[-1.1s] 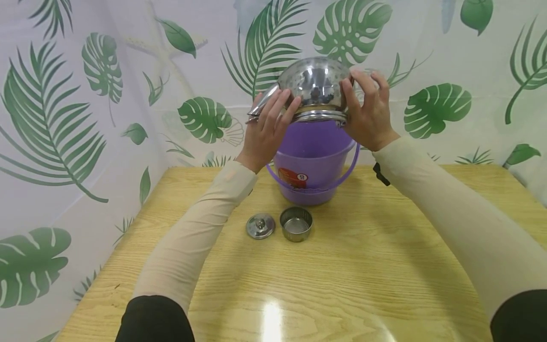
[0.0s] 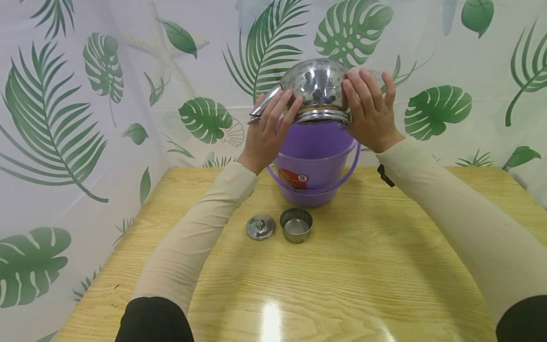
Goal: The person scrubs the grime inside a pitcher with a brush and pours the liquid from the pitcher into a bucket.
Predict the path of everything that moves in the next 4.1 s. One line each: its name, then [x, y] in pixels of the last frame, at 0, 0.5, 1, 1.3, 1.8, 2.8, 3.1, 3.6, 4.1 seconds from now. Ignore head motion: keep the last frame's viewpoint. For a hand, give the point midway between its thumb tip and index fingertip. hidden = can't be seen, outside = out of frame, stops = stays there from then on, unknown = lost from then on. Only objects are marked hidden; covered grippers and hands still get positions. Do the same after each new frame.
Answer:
stainless steel teapot-style pitcher: [315, 90] [317, 83] [319, 80] [319, 79] [319, 88] [317, 111] [315, 113] [319, 115] [359, 122]
left hand: [296, 111] [297, 105] [299, 104] [300, 104] [300, 111] [301, 117] [302, 120] [306, 120] [340, 128]
right hand: [342, 101] [346, 94] [344, 94] [345, 94] [344, 100] [333, 118] [335, 121] [341, 118] [379, 128]

